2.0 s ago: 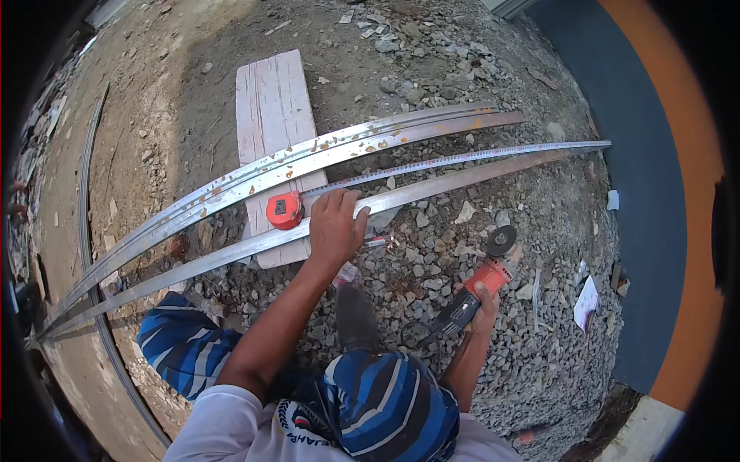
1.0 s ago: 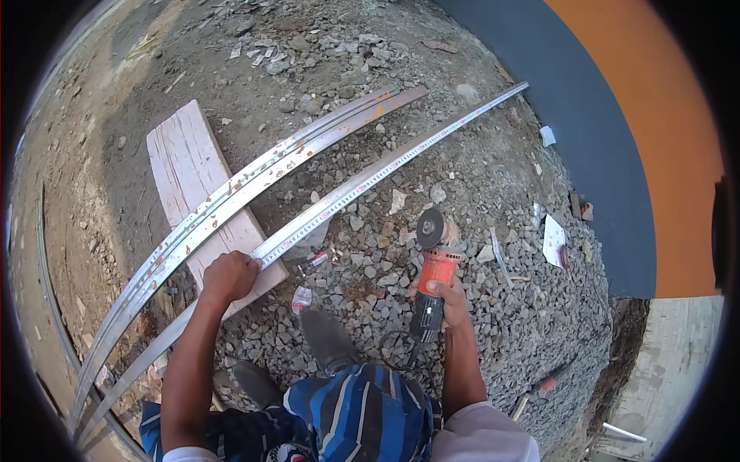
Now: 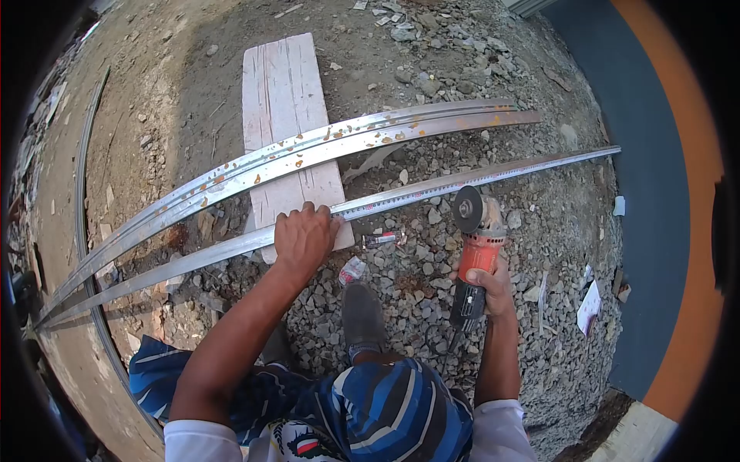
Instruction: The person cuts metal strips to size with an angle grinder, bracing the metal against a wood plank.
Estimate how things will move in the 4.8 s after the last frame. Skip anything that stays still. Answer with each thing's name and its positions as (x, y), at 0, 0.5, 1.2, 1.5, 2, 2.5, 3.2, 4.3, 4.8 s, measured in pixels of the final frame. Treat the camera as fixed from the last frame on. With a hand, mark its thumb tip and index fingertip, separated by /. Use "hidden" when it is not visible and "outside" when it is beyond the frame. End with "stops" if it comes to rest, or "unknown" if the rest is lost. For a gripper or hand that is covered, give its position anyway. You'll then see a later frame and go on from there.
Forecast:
red and black angle grinder: (478, 256) (460, 263) (457, 254) (455, 259) (459, 267) (453, 255) (449, 248) stops
right hand: (472, 271)/(468, 253) (453, 279)/(451, 258) (445, 267)/(447, 246) (447, 274)/(446, 247) (449, 283)/(445, 261) (441, 265)/(444, 248) (437, 259)/(441, 245) stops

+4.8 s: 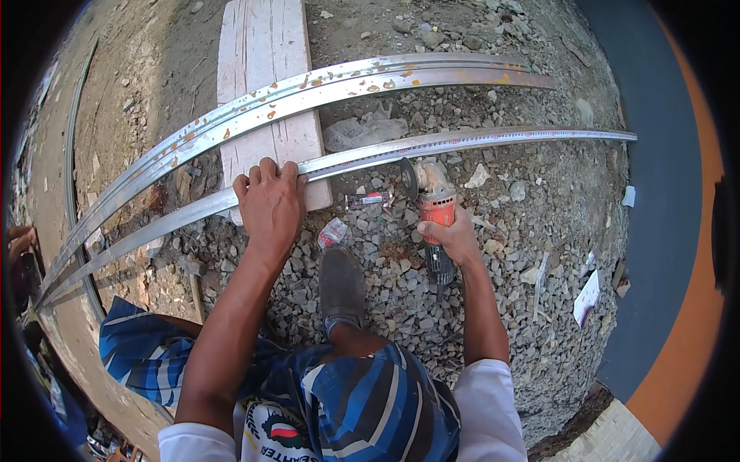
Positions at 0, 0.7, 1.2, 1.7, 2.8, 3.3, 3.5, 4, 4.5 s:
red and black angle grinder: (437, 215) (437, 213) (437, 214) (437, 214) (468, 269) (477, 279) (479, 278) (479, 282) (476, 285)
red tape measure: (304, 179) (303, 178) (303, 178) hidden (293, 179) (293, 155) (291, 153) (296, 172) (307, 156)
right hand: (422, 226)/(428, 211) (421, 225)/(427, 212) (421, 225)/(429, 212) (421, 225)/(428, 210) (459, 275)/(460, 255) (474, 283)/(473, 263) (474, 283)/(474, 262) (477, 276)/(472, 261) (474, 270)/(468, 257)

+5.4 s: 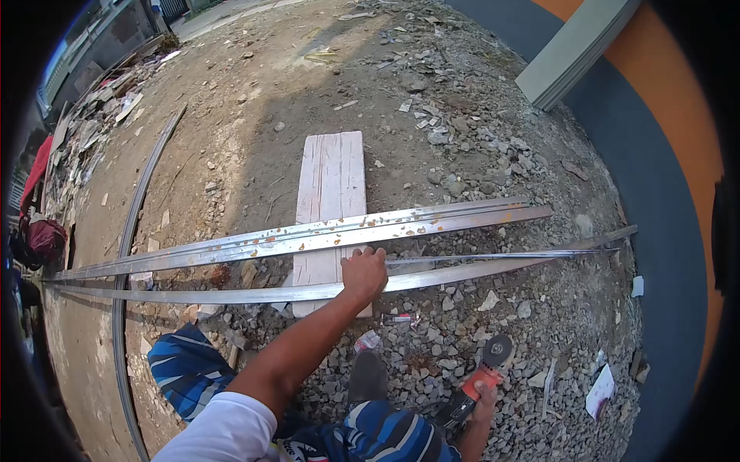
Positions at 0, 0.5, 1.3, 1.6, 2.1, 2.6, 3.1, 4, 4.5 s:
red and black angle grinder: (480, 382) (481, 385) (476, 376) (465, 354) (454, 324) (454, 321) (455, 316) stops
red tape measure: (384, 262) (350, 257) (296, 231) (315, 230) (299, 232) stops
plain silver metal strip: (391, 284) (391, 284) (391, 284) (391, 284) (375, 277) stops
left hand: (381, 266)/(379, 260) (345, 261)/(343, 257) (304, 234)/(293, 207) (324, 237)/(317, 209) (362, 298)/(360, 276) stops
right hand: (479, 383)/(477, 374) (480, 387)/(479, 377) (473, 378)/(473, 366) (456, 357)/(460, 346) (443, 332)/(449, 321) (443, 328)/(447, 319) (443, 325)/(448, 317) stops

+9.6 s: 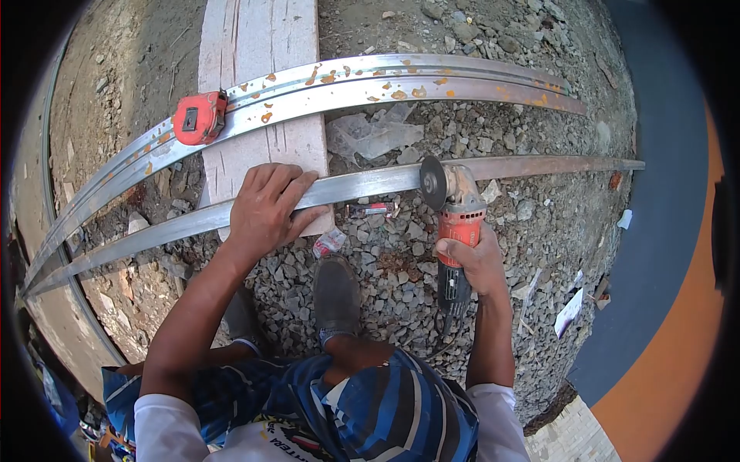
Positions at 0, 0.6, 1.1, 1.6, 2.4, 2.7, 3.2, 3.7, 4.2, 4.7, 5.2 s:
red and black angle grinder: (459, 233) (459, 226) (459, 224) (460, 225) (459, 229) (460, 228) (461, 221) (461, 215) (461, 241) (467, 271) (467, 265)
plain silver metal strip: (332, 189) (330, 190) (329, 190) (329, 190) (328, 190) (327, 190) (327, 190) (327, 190) (327, 190) (341, 188) (365, 184)
right hand: (441, 245)/(449, 225) (441, 239)/(448, 217) (442, 238)/(448, 218) (441, 237)/(448, 218) (443, 243)/(449, 225) (444, 241)/(450, 222) (444, 235)/(452, 217) (444, 228)/(452, 214) (445, 254)/(451, 238) (451, 285)/(456, 263) (455, 283)/(456, 257)

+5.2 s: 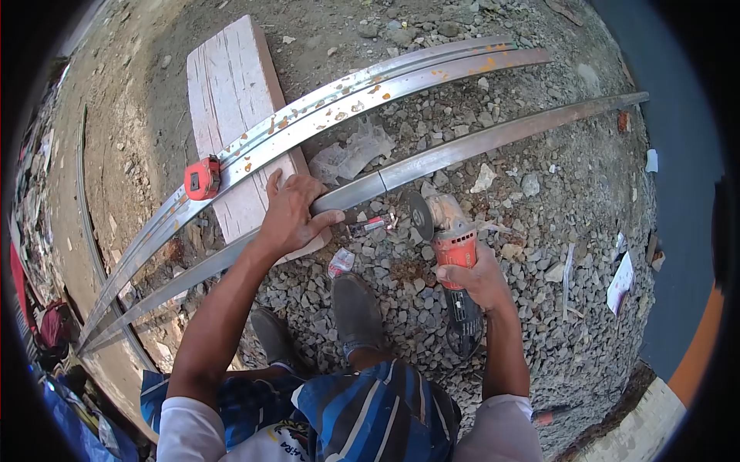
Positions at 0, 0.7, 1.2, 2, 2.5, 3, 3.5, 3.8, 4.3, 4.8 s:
red and black angle grinder: (456, 252) (450, 250) (444, 242) (440, 233) (438, 231) (461, 243) (459, 247) (450, 238) (449, 242) (445, 244)
plain silver metal strip: (335, 200) (341, 214) (340, 214) (339, 215) (340, 215) (349, 212) (345, 202) (343, 202) (358, 216) (358, 215)
left hand: (342, 219)/(321, 197) (338, 222)/(326, 213) (342, 221)/(326, 214) (339, 225)/(326, 213) (339, 226)/(327, 213) (341, 226)/(332, 208) (339, 219)/(329, 196) (349, 221)/(327, 199) (349, 228)/(341, 218) (346, 225)/(341, 219)
right hand: (441, 272)/(446, 247) (436, 273)/(440, 247) (429, 262)/(435, 241) (424, 252)/(434, 233) (422, 249)/(432, 229) (446, 259)/(450, 238) (444, 265)/(450, 242) (435, 258)/(441, 235) (434, 263)/(439, 239) (429, 263)/(437, 240)

